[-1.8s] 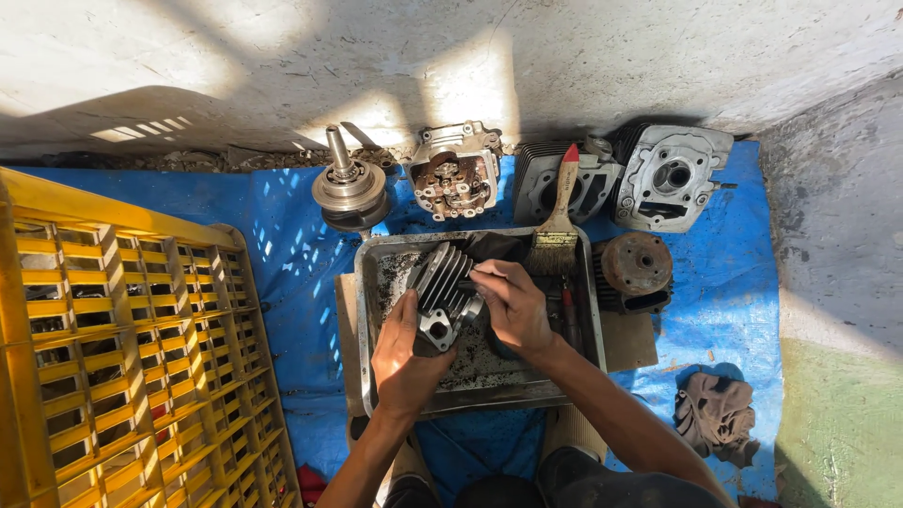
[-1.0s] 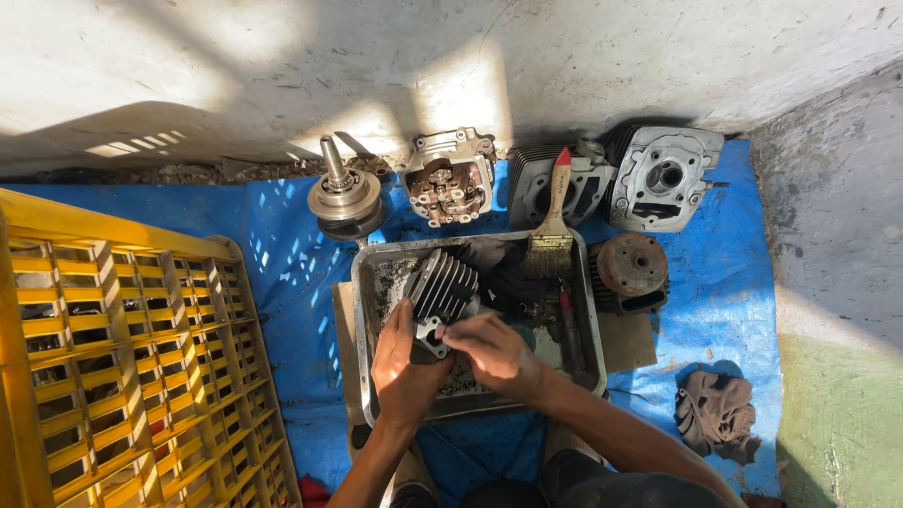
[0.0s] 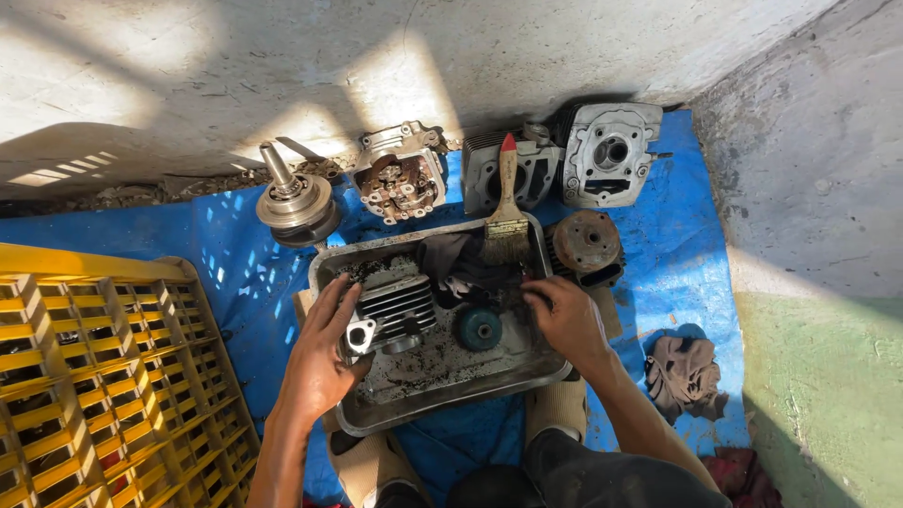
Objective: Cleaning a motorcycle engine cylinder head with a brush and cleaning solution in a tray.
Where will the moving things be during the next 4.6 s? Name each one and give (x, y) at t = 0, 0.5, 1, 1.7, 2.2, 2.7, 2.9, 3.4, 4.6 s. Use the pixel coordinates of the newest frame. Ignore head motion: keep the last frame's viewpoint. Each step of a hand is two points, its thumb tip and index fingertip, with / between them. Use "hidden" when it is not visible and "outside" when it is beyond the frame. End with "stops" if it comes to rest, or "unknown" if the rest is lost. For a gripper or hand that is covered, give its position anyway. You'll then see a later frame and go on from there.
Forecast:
finned metal cylinder head: (391, 315) (396, 311) (392, 311) (383, 314) (378, 313) stops
screwdriver with clear handle and red collar: hidden hidden hidden (568, 333) (507, 323) (458, 321) (458, 328) (453, 323) (446, 341)
left hand: (371, 364)/(362, 285) (393, 351)/(371, 288) (393, 351)/(361, 289) (374, 347)/(330, 278) (374, 343)/(340, 266) (376, 347)/(339, 268) (378, 349)/(341, 269) (374, 341)/(343, 269) (369, 333)/(343, 269)
right hand: (528, 297)/(526, 286) (522, 303)/(524, 277) (511, 307)/(526, 280) (562, 321)/(545, 309) (484, 319)/(458, 304) (419, 321)/(405, 316) (422, 332)/(406, 322) (420, 326)/(404, 318) (412, 343)/(394, 336)

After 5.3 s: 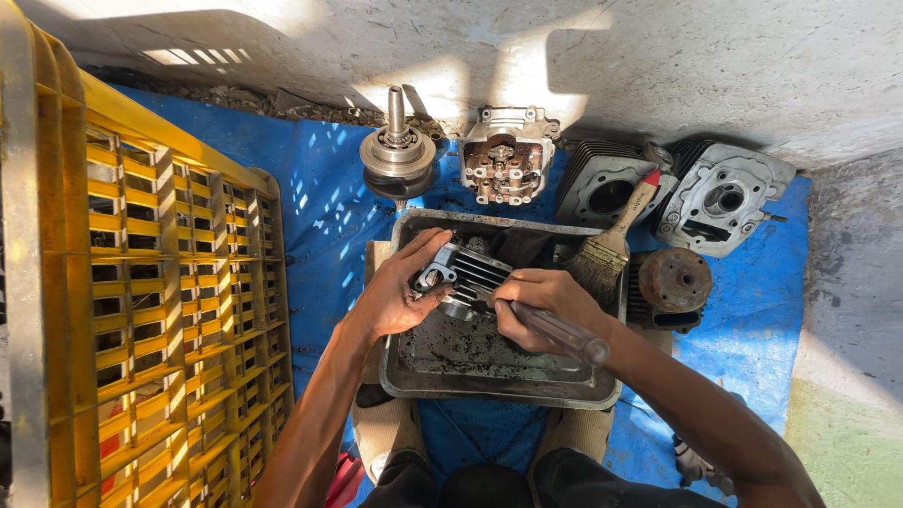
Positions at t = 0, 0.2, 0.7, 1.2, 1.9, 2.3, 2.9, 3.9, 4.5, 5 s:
finned metal cylinder head: (463, 279) (465, 280) (471, 281) (462, 283) (463, 280) (470, 283) (466, 282) (477, 281) (483, 286) (482, 286)
screwdriver with clear handle and red collar: (540, 322) (553, 328) (571, 327) (559, 295) (529, 299) (564, 330) (538, 315) (573, 320) (578, 330) (577, 322)
left hand: (446, 295)/(451, 231) (448, 296)/(451, 231) (453, 294)/(453, 232) (445, 250)/(449, 236) (466, 258)/(451, 242) (466, 256)/(454, 241) (464, 254)/(455, 242) (466, 257)/(459, 244) (473, 258)/(464, 244) (465, 251)/(465, 241)
right hand: (500, 311)/(497, 306) (513, 315)/(508, 311) (528, 319)/(521, 316) (513, 276)/(514, 299) (479, 287)/(491, 305) (516, 321)/(540, 330) (491, 305)/(511, 311) (523, 315)/(533, 324) (535, 313)/(546, 328) (527, 313)/(538, 326)

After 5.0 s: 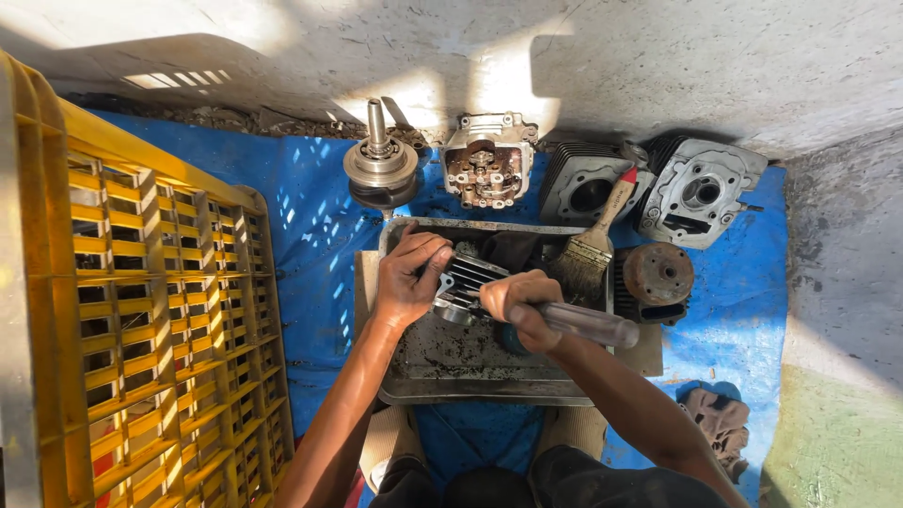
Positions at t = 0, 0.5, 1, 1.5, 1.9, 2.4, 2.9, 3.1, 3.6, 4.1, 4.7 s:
screwdriver with clear handle and red collar: (560, 316) (526, 309) (538, 307) (549, 307) (567, 296) (557, 306) (542, 304) (596, 302) (594, 307) (557, 317) (550, 303)
right hand: (510, 310)/(523, 322) (478, 308)/(497, 314) (489, 303)/(518, 309) (501, 300)/(520, 317) (536, 289)/(533, 313) (512, 309)/(532, 325) (492, 301)/(519, 312) (555, 303)/(558, 317) (549, 306)/(566, 318) (512, 320)/(526, 325) (497, 303)/(521, 312)

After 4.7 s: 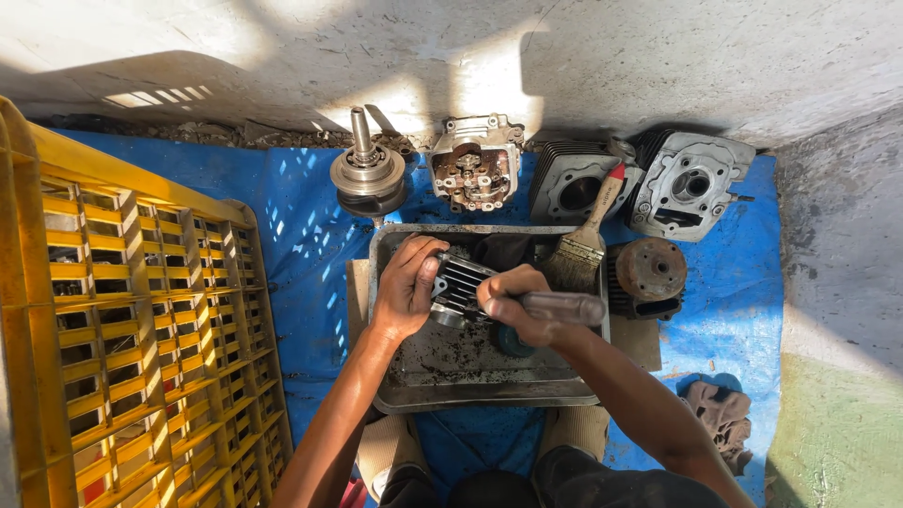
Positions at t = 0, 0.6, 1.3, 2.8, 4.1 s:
finned metal cylinder head: (457, 288) (469, 299) (456, 316) stops
screwdriver with clear handle and red collar: (539, 303) (586, 289) (559, 365) (537, 346) (556, 332)
left hand: (434, 257)/(445, 249) (434, 324)/(457, 260) (455, 349)/(432, 303) (456, 368)/(428, 309) (453, 364)/(430, 306)
right hand: (486, 306)/(512, 313) (547, 282)/(546, 298) (532, 402)/(499, 333) (500, 351)/(504, 349) (514, 349)/(506, 350)

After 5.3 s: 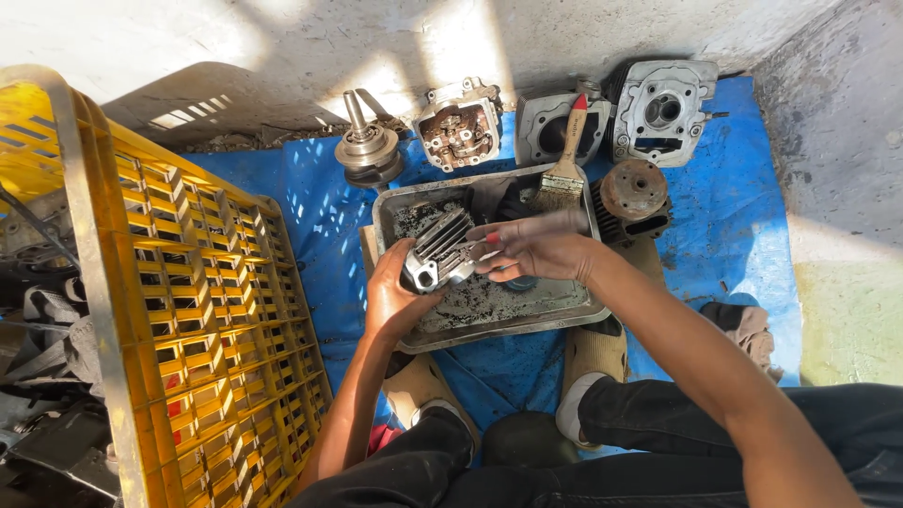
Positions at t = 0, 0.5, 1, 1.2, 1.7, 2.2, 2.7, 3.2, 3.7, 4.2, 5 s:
screwdriver with clear handle and red collar: (522, 233) (526, 255) (519, 255) (510, 262) (494, 256) (483, 239) (489, 245) (488, 251) (489, 254) (498, 256) (495, 264)
right hand: (497, 233)/(470, 236) (475, 260)/(472, 251) (480, 261)/(474, 253) (472, 271)/(468, 266) (456, 270)/(458, 267) (455, 263)/(461, 260) (457, 264)/(461, 261) (467, 262)/(465, 253) (453, 266)/(456, 259) (459, 274)/(469, 274) (464, 270)/(465, 263)

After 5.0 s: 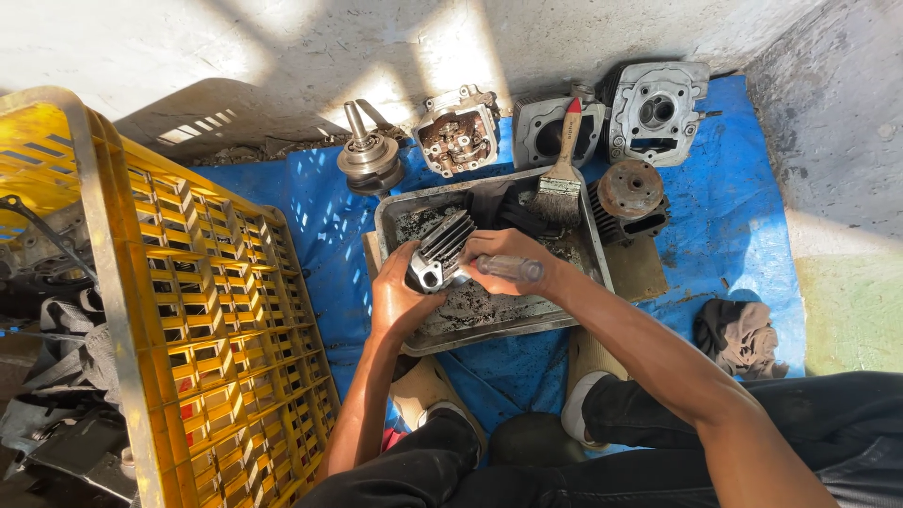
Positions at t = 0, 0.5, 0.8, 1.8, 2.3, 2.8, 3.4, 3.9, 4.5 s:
screwdriver with clear handle and red collar: (497, 265) (504, 274) (485, 273) (509, 227) (475, 238) (509, 245) (514, 266) (530, 227) (508, 234)
right hand: (466, 272)/(467, 264) (468, 282)/(463, 271) (469, 273)/(464, 263) (469, 255)/(478, 245) (452, 268)/(458, 260) (469, 270)/(474, 265) (472, 274)/(477, 269) (482, 252)/(485, 249) (476, 250)/(487, 251)

